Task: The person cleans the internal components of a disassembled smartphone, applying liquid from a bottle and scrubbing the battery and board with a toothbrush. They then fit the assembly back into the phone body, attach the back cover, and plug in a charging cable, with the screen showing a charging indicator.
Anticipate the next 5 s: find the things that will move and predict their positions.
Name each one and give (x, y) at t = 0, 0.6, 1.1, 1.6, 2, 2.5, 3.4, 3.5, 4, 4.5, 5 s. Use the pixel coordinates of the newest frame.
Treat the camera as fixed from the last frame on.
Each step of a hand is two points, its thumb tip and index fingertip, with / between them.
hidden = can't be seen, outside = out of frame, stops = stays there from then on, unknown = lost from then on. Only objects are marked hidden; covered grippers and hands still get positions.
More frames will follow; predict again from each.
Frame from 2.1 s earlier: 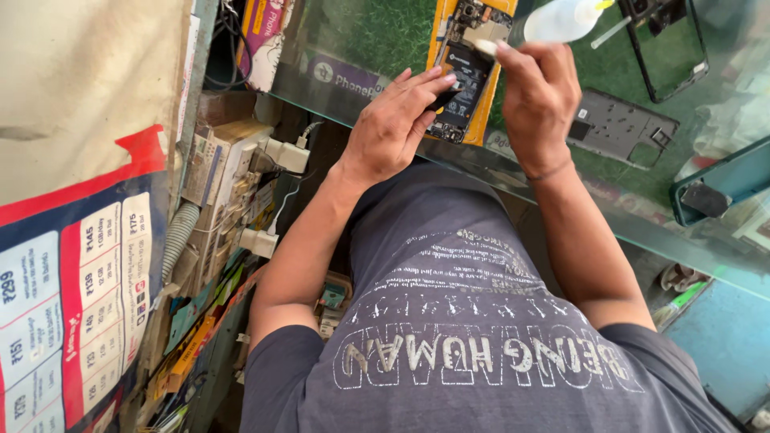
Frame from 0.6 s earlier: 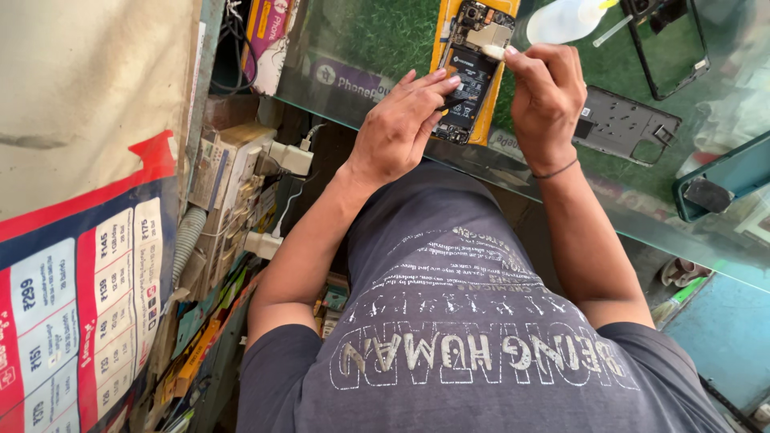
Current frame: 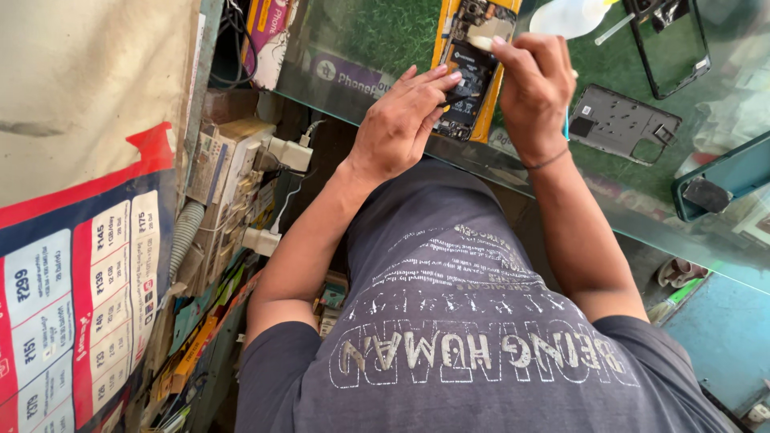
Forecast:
cream toothbrush: (488, 46) (526, 47) (503, 50) (503, 53) (532, 99) (466, 128) (485, 131) (470, 128) (505, 121) (489, 43) (537, 59)
left hand: (440, 108)/(444, 100) (440, 107)/(449, 94) (440, 109)/(448, 94) (439, 106)/(451, 87) (439, 106)/(452, 85) (437, 104)/(452, 79) (438, 108)/(452, 87) (439, 108)/(451, 88) (439, 110)/(451, 93) (440, 110)/(447, 97) (438, 105)/(448, 89)
right hand: (517, 57)/(504, 46) (541, 55)/(537, 49) (517, 56)/(505, 44) (525, 57)/(514, 49) (536, 104)/(544, 95) (481, 134)/(476, 121) (492, 135)/(484, 122) (490, 136)/(482, 125) (512, 122)/(512, 114) (504, 53)/(502, 40) (542, 67)/(546, 53)

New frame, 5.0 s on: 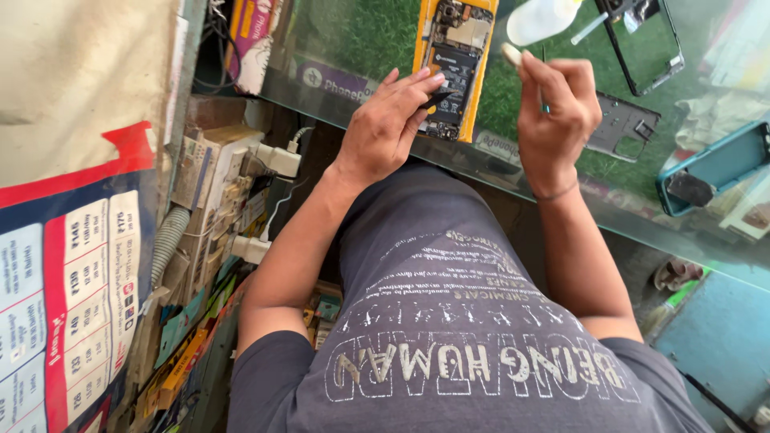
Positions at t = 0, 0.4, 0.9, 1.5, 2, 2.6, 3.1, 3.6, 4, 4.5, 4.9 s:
black flex ribbon cable: (436, 100) (405, 68) (423, 73) (446, 79) (456, 73) (467, 94) (468, 76) (459, 80) (456, 80) stops
left hand: (423, 109)/(432, 92) (411, 97)/(412, 103) (413, 83)/(422, 119) (412, 85)/(452, 104) (420, 100)/(415, 89) (460, 81)/(460, 54) (434, 152)/(430, 130) (435, 152)/(436, 131) (427, 152)/(439, 130) stops
right hand: (522, 69)/(525, 55) (499, 72)/(510, 58) (488, 70)/(489, 57) (470, 56)/(473, 52) (483, 70)/(487, 69) (458, 108)/(463, 100) (457, 95)/(470, 86) (452, 93)/(474, 87) (449, 94)/(473, 88) stops

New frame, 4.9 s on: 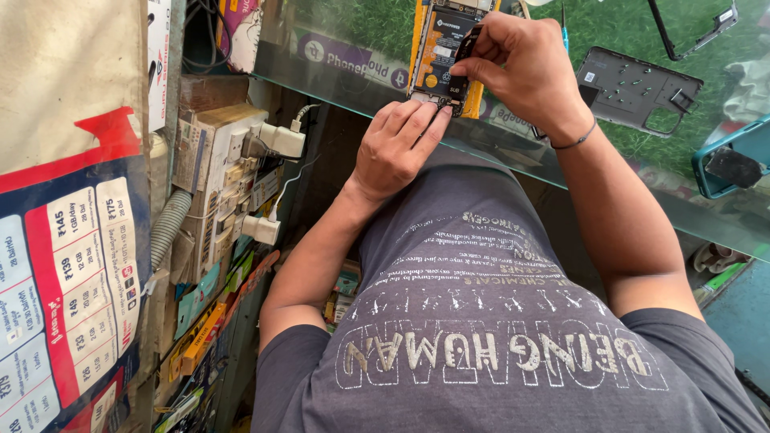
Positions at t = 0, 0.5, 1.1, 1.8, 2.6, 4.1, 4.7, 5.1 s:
opened smartphone with exposed battery: (448, 47) (448, 47) (448, 47) (448, 47) (438, 45) (442, 42) (417, 25) (416, 26)
black flex ribbon cable: (462, 53) (460, 53) (460, 55) (460, 55) (450, 51) (461, 43) (449, 23) (449, 26)
left hand: (435, 129)/(446, 106) (436, 128)/(450, 102) (435, 130)/(451, 103) (437, 131)/(450, 102) (441, 126)/(455, 97) (449, 122)/(453, 95) (446, 59)/(437, 20) (452, 63)/(438, 14)
right hand: (455, 66)/(481, 59) (452, 68)/(476, 58) (452, 70)/(474, 58) (453, 70)/(482, 37) (440, 62)/(475, 42) (455, 48)/(466, 28) (441, 31)/(464, 0) (467, 94)/(471, 84)

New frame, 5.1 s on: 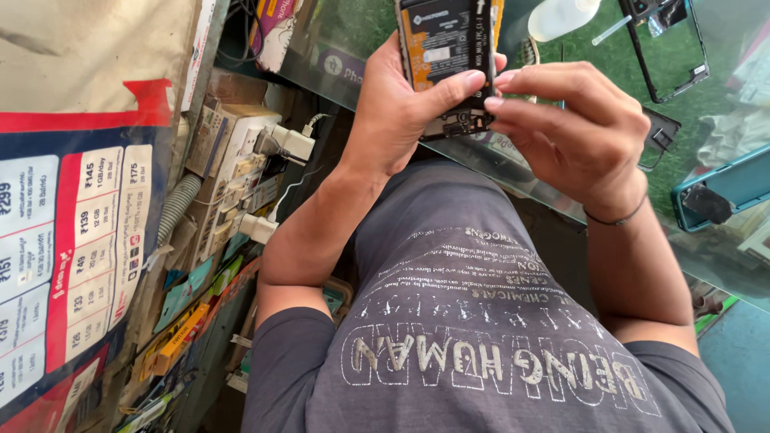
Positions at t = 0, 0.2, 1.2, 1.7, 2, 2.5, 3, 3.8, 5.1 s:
opened smartphone with exposed battery: (448, 43) (455, 46) (463, 46) (473, 46) (475, 46) (477, 46) (484, 59) (491, 65) (492, 69)
black flex ribbon cable: (480, 45) (488, 46) (492, 46) (503, 44) (505, 44) (504, 45) (511, 58) (511, 61) (517, 65)
left hand: (477, 79)/(468, 35) (486, 83)/(476, 41) (489, 69)/(482, 34) (502, 72)/(492, 37) (505, 72)/(494, 45) (506, 74)/(495, 48) (510, 87)/(507, 53) (511, 88)/(518, 63) (516, 91)/(502, 65)
right hand: (491, 106)/(499, 96) (500, 107)/(497, 98) (494, 137)/(504, 114) (519, 122)/(513, 116) (525, 122)/(515, 116) (529, 121)/(510, 115) (542, 133)/(512, 127) (541, 159)/(531, 140) (526, 150)/(525, 137)

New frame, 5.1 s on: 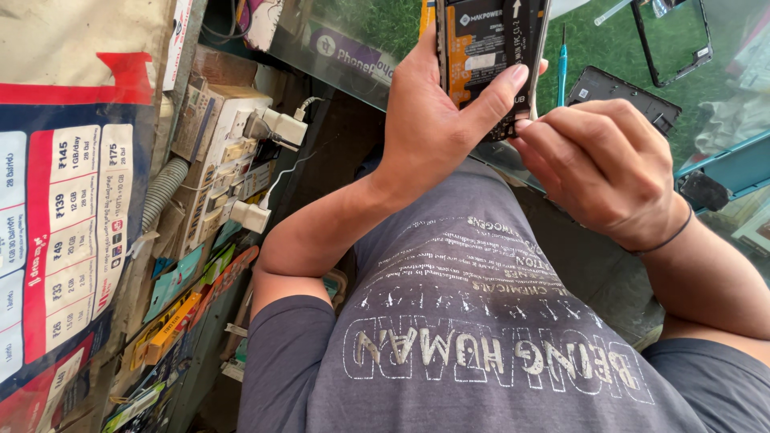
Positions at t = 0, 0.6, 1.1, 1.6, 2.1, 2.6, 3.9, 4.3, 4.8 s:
opened smartphone with exposed battery: (492, 51) (496, 53) (492, 50) (495, 51) (498, 52) (500, 52) (507, 53) stops
black flex ribbon cable: (519, 47) (523, 51) (519, 45) (522, 49) (525, 51) (528, 50) (535, 50) (536, 51) (535, 57)
left hand: (516, 75)/(503, 47) (519, 75)/(510, 54) (516, 72)/(506, 47) (520, 77)/(506, 46) (522, 80)/(512, 48) (522, 84)/(514, 46) (528, 82)/(523, 40) (530, 84)/(520, 49) (529, 88)/(528, 49)
right hand: (524, 136)/(525, 122) (528, 139)/(522, 126) (524, 135)/(538, 115) (531, 141)/(525, 125) (532, 141)/(532, 123) (527, 145)/(531, 120) (538, 150)/(526, 135) (539, 149)/(524, 137) (545, 142)/(527, 128)

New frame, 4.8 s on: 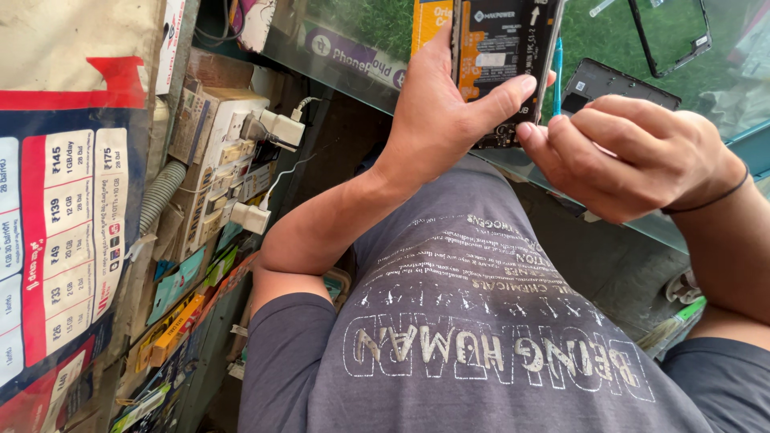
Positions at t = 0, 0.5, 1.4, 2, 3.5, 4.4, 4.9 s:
left hand: (525, 84)/(523, 45) (524, 84)/(522, 53) (529, 84)/(530, 60) (536, 88)/(532, 55) (533, 93)/(524, 55) (533, 85)/(527, 51) (531, 85)/(531, 57)
right hand: (542, 137)/(524, 124) (551, 136)/(529, 127) (556, 139)/(531, 136) (558, 143)/(538, 134) (550, 143)/(541, 119) (540, 154)/(536, 124) (544, 139)/(547, 130)

